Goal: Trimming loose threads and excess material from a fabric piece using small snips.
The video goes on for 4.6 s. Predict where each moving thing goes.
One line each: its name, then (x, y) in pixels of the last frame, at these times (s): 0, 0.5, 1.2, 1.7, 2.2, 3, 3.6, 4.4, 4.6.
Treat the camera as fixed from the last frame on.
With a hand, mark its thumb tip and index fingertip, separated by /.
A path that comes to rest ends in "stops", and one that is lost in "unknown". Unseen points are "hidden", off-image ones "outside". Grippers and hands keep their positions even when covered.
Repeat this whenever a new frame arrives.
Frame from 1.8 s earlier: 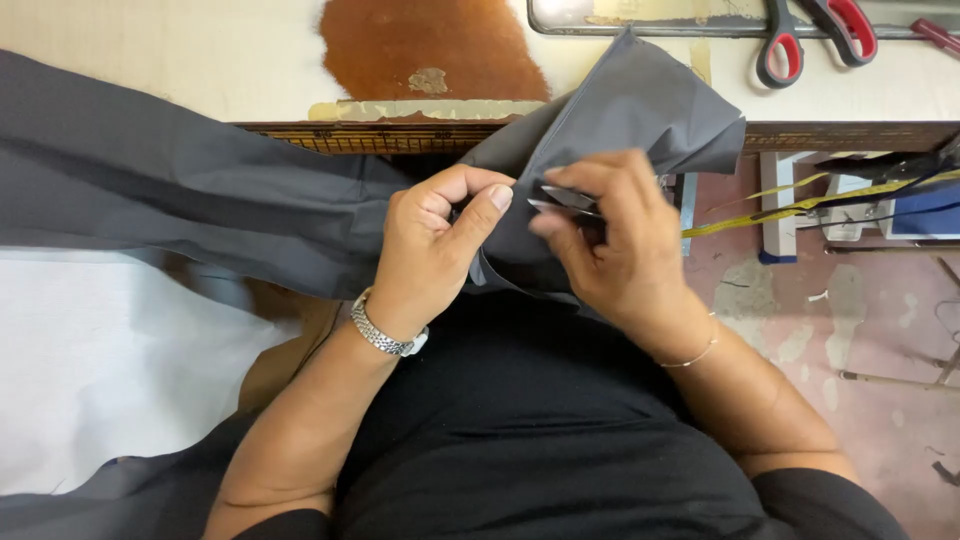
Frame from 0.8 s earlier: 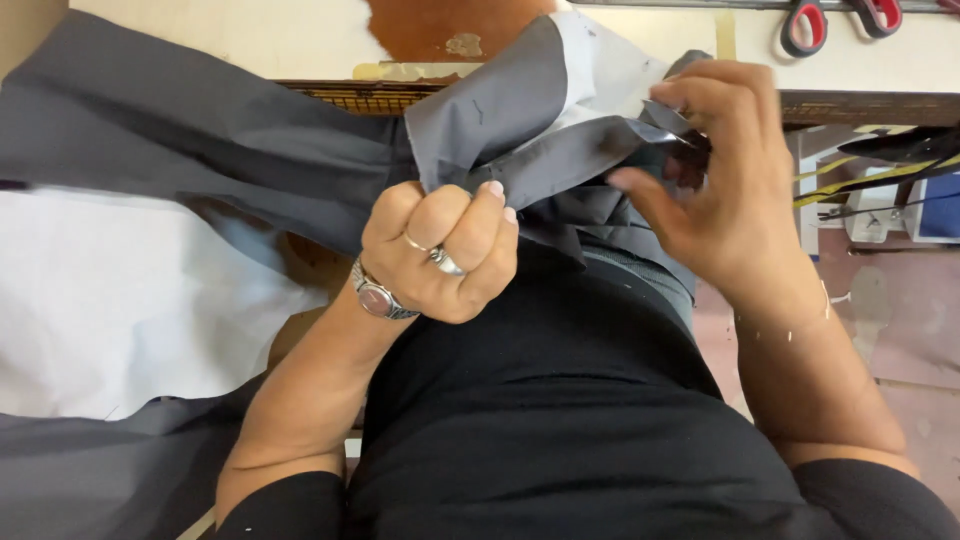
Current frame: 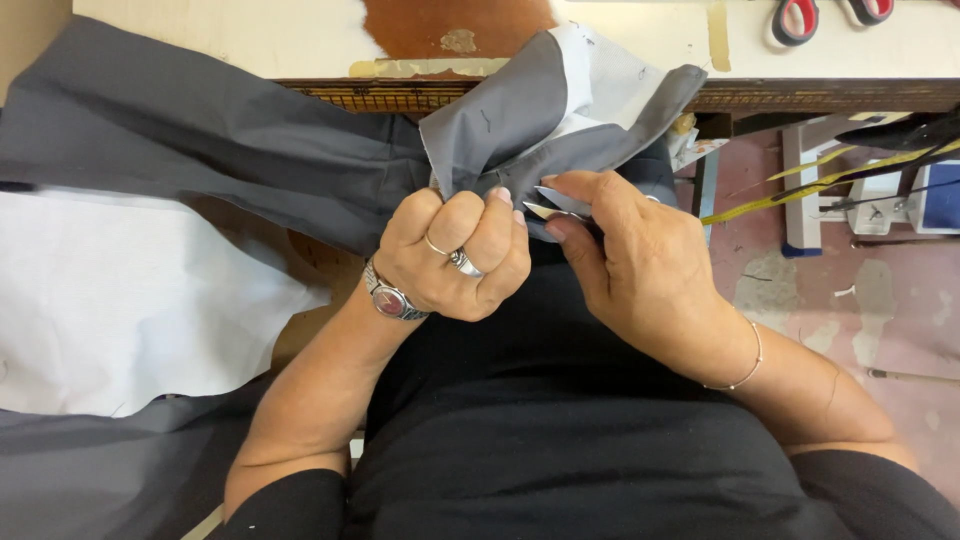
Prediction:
small thread snips: (567, 207) (554, 205) (595, 234) (597, 209) (617, 146) (622, 214) (611, 214) (617, 246) (635, 150)
left hand: (499, 217)/(515, 220) (503, 210)/(521, 219) (493, 238)/(516, 244) (558, 226)/(549, 230) (547, 248)/(543, 231) (518, 219)/(524, 234) (504, 223)/(524, 234) (544, 255)/(546, 250) (528, 249)/(540, 239)
right hand: (559, 222)/(563, 186) (550, 221)/(559, 185) (530, 269)/(543, 213) (568, 178)/(597, 188) (598, 122)/(626, 127) (547, 228)/(573, 208) (560, 214)/(589, 218) (552, 220)/(574, 222) (637, 166)/(623, 146)

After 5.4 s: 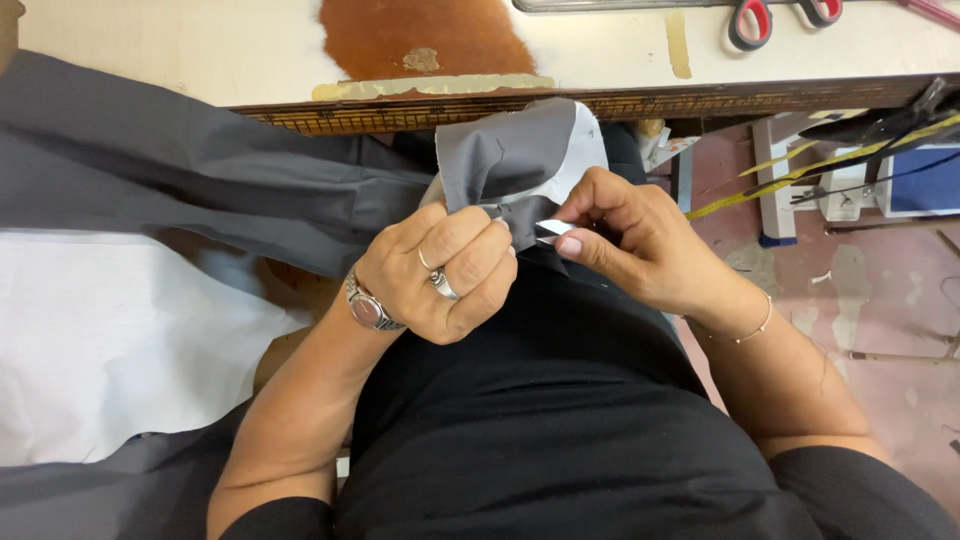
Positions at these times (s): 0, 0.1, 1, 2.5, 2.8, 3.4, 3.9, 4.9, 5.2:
left hand: (506, 264)/(517, 255) (506, 268)/(518, 256) (511, 276)/(523, 260) (490, 214)/(516, 202) stops
right hand: (558, 237)/(558, 228) (559, 238)/(562, 230) (556, 245)/(562, 236) (559, 229)/(554, 195) (555, 225)/(553, 194) (565, 228)/(565, 191) (557, 226)/(557, 197) stops

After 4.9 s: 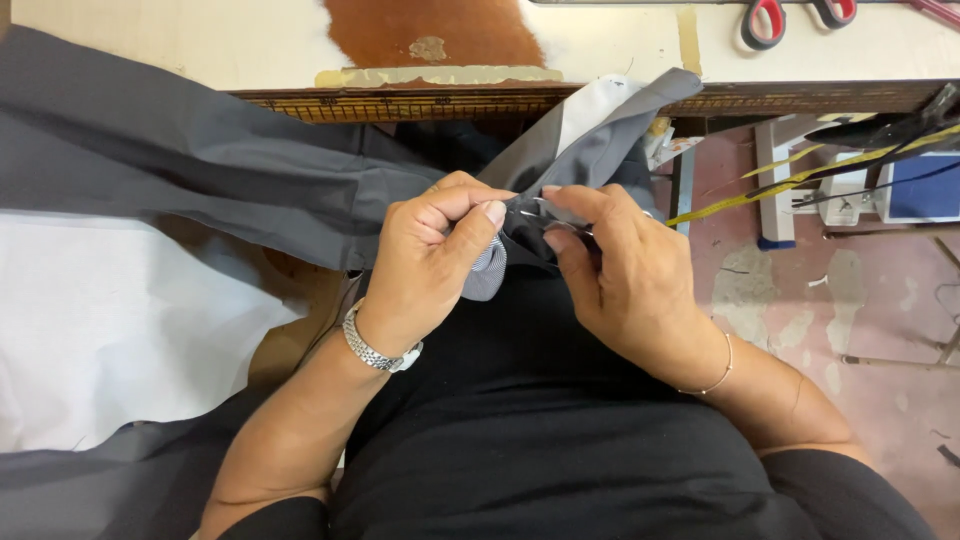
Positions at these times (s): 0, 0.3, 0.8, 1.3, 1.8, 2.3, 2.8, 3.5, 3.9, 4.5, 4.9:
small thread snips: (561, 218) (562, 215) (548, 209) (570, 211) (570, 214) (663, 154) (677, 163) (570, 198) (570, 194) (639, 205) (654, 136)
left hand: (496, 205)/(518, 204) (498, 207)/(519, 202) (506, 216)/(529, 221) (503, 214)/(527, 212) (507, 219)/(520, 204) (490, 205)/(488, 217) (530, 198)/(537, 195) (521, 192)/(537, 189) (521, 193)/(541, 184) (488, 203)/(507, 204) (469, 256)/(484, 266)
right hand: (562, 228)/(558, 196) (560, 223)/(559, 191) (551, 227)/(547, 186) (564, 227)/(565, 185) (557, 226)/(547, 188) (607, 165)/(616, 172) (646, 147)/(645, 134) (568, 202)/(569, 173) (572, 196)/(568, 172) (572, 213)/(624, 142) (609, 143)/(603, 81)

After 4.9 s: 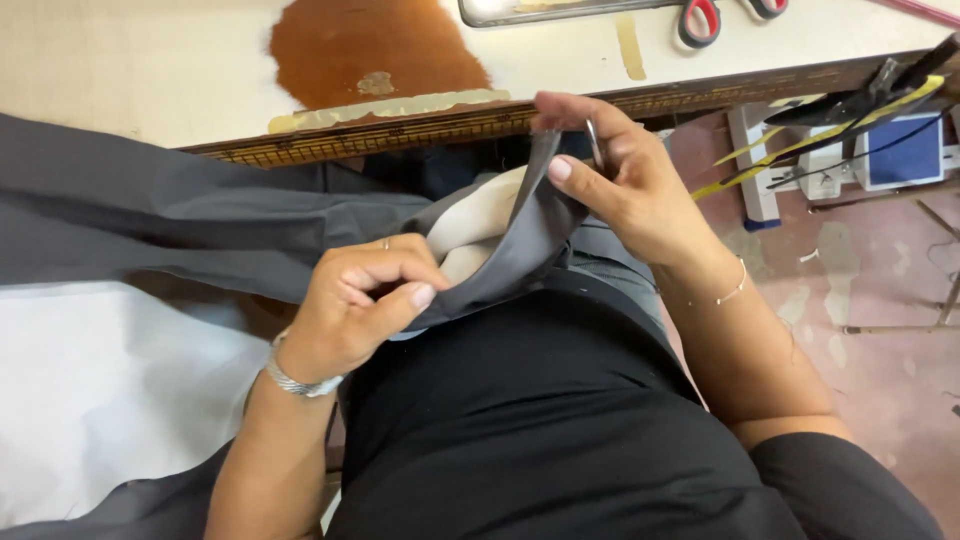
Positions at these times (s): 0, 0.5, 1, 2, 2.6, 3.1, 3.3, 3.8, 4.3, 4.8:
gray trousers with white lining: (338, 222) (326, 225) (330, 238) (318, 227) (294, 247) (290, 245) (315, 245) (325, 242) stops
small thread snips: (597, 150) (605, 160) (601, 178) (633, 168) (530, 184) (584, 158) (584, 164) (548, 212) (545, 212) (536, 218)
left hand: (428, 288)/(446, 295) (467, 211)/(480, 195) (505, 252)/(505, 265) (428, 233)/(428, 228) (432, 311)/(485, 324) (467, 239)/(457, 189) (518, 243)/(497, 224) (474, 223)/(505, 204) (483, 227)/(508, 215) (491, 227)/(504, 216)
right hand: (554, 162)/(543, 102) (555, 176)/(554, 182) (544, 182)/(541, 181) (583, 179)/(573, 169) (486, 218)/(455, 190) (526, 175)/(524, 177) (526, 186)/(530, 152) (540, 218)/(538, 187) (540, 219)/(542, 193) (530, 225)/(535, 197)

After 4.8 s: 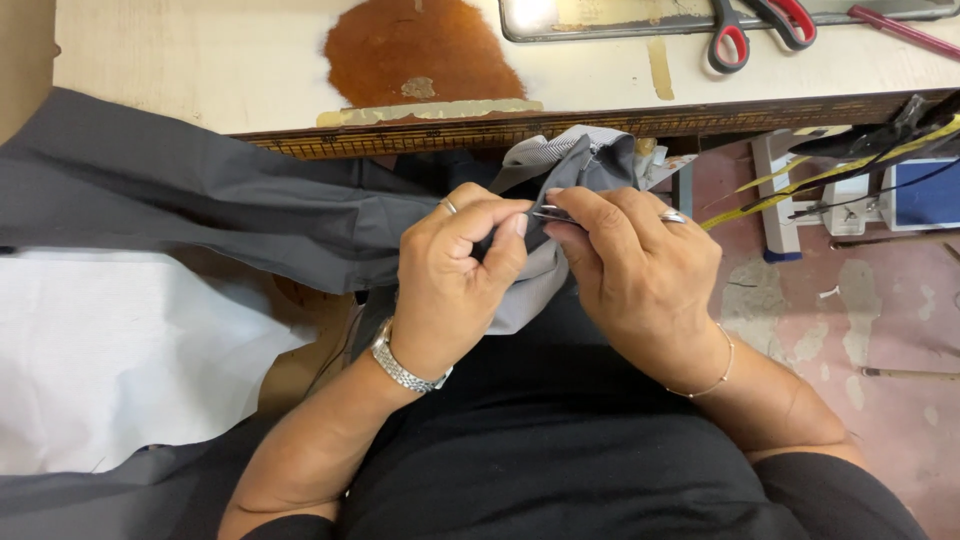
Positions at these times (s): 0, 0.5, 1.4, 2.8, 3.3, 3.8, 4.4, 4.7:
small thread snips: (561, 214) (558, 214) (563, 216) (560, 218) (551, 222) (571, 218) (565, 248) (563, 214)
left hand: (518, 219)/(531, 211) (522, 227)/(545, 226) (525, 235)/(538, 210) (516, 224)/(532, 218) (518, 226)/(537, 234) (516, 228)/(533, 219) (509, 221)/(521, 207) (514, 228)/(524, 206)
right hand: (554, 221)/(561, 195) (556, 229)/(571, 198) (558, 222)/(567, 201) (549, 224)/(554, 195) (541, 225)/(547, 204) (558, 224)/(564, 197) (523, 272)/(548, 229) (554, 214)/(558, 195)

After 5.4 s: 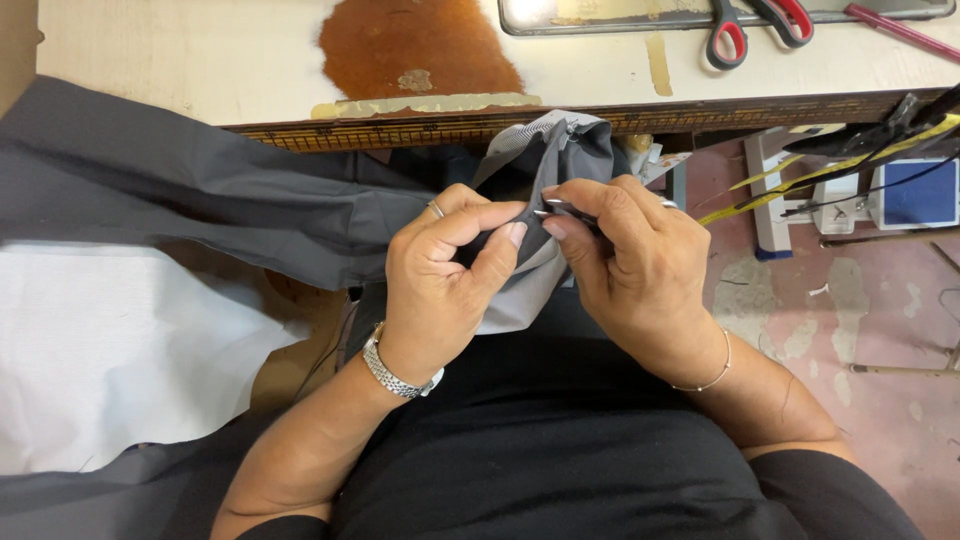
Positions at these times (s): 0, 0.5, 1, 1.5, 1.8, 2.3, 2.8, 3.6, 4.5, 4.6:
small thread snips: (567, 212) (566, 211) (559, 219) (574, 217) (567, 250) (563, 224) (559, 197) (575, 191) (570, 197) (567, 199)
left hand: (519, 228)/(527, 208) (520, 229)/(526, 208) (514, 222)/(525, 239) (497, 202)/(514, 205) (493, 211)/(478, 152) (515, 214)/(505, 200) (512, 208)/(517, 190) (523, 219)/(523, 205) (518, 217)/(531, 193) (522, 216)/(532, 191)
right hand: (551, 212)/(558, 194) (552, 211)/(557, 194) (545, 224)/(556, 204) (557, 239)/(580, 200) (535, 249)/(551, 186) (702, 71)/(762, 35) (557, 209)/(563, 180) (572, 201)/(585, 171) (569, 211)/(580, 181) (563, 209)/(575, 184)

